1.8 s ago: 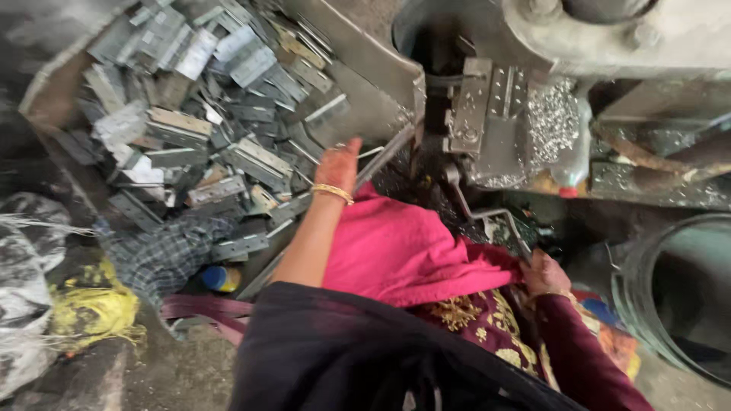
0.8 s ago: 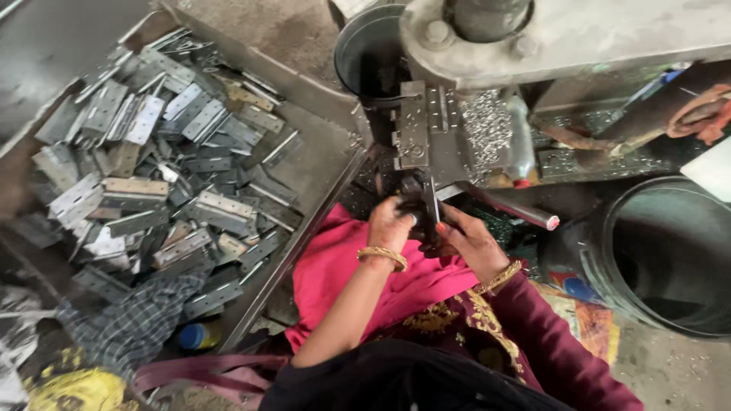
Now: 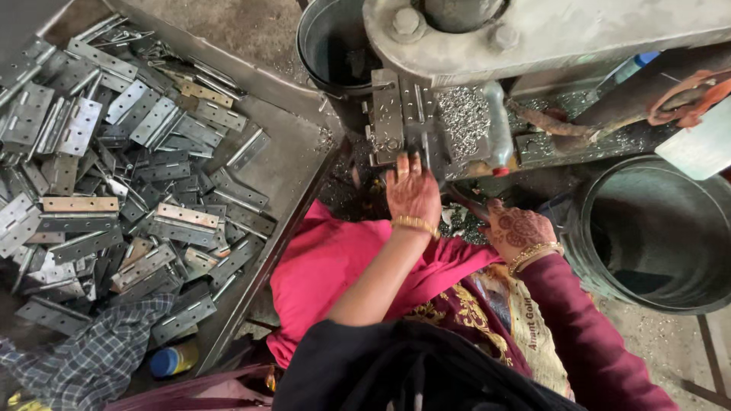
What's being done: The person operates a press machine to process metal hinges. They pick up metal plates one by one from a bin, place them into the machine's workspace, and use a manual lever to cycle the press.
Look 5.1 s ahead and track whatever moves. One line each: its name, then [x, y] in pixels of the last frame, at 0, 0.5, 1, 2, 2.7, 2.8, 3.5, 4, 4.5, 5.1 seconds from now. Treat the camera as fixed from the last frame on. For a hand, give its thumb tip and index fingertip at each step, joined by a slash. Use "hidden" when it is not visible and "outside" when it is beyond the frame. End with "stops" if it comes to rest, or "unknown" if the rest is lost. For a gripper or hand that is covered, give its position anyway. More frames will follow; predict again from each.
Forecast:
bent metal lever handle: [468, 203] [465, 221] [456, 216] [459, 215] [459, 212] [460, 219] stops
steel hinge with holes: [424, 148] [418, 127] [409, 112] [434, 168] [418, 141] [417, 138] [418, 127] [408, 115] [413, 113] [419, 109]
left hand: [428, 174]/[422, 162] [417, 155]/[413, 142] [409, 148]/[406, 136] [423, 177]/[425, 165] [418, 170]/[411, 163] [421, 163]/[412, 154] [413, 158]/[411, 151] [406, 151]/[404, 138] [414, 150]/[411, 133] [310, 167]/[302, 161]
right hand: [483, 229]/[495, 210] [482, 255]/[497, 254] [476, 256]/[489, 250] [471, 239]/[488, 217] [476, 240]/[489, 223] [474, 248]/[486, 242] [481, 258]/[491, 251] [476, 255]/[491, 253] [484, 253]/[499, 247] [481, 266]/[495, 266]

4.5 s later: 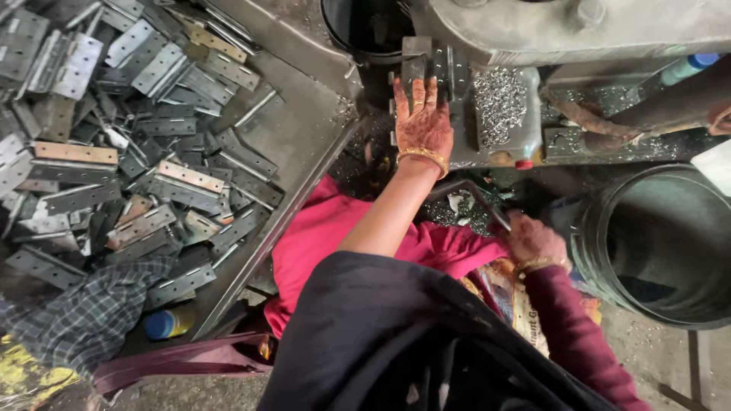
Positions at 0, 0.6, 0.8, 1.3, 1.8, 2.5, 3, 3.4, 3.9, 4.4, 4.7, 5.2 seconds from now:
steel hinge with holes: [258, 110] [258, 110] [270, 106] [341, 133] [451, 126] [452, 93] [454, 77] [459, 70] [458, 93] [457, 113] [456, 102] [450, 102]
left hand: [444, 117]/[443, 97] [327, 124]/[319, 115] [282, 123]/[256, 100] [339, 133]/[332, 113] [453, 152]/[447, 137] [447, 125]/[445, 104] [446, 118]/[443, 99] [453, 106]/[454, 80] [480, 126]/[479, 114] [452, 143]/[444, 133] [454, 136]/[447, 123] [446, 133]/[444, 116]
right hand: [497, 235]/[513, 230] [490, 247]/[504, 248] [492, 245]/[505, 245] [497, 243]/[514, 234] [499, 224]/[513, 214] [483, 233]/[496, 231] [485, 231]/[500, 228] [484, 234]/[497, 232] [496, 221]/[511, 217] [501, 220]/[514, 213] [492, 226]/[504, 223] [490, 228]/[505, 227]

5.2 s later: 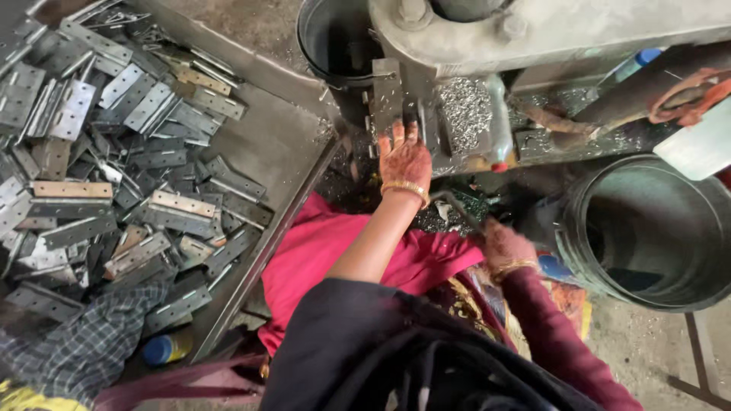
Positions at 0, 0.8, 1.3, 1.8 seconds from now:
steel hinge with holes: [423, 121] [420, 108] [413, 97] [424, 97]
left hand: [420, 149]/[417, 134] [416, 143]/[413, 131] [415, 137]/[410, 124] [244, 213]/[234, 212]
right hand: [476, 236]/[490, 234] [467, 237]/[481, 235] [465, 242]/[479, 242] [464, 249]/[478, 244]

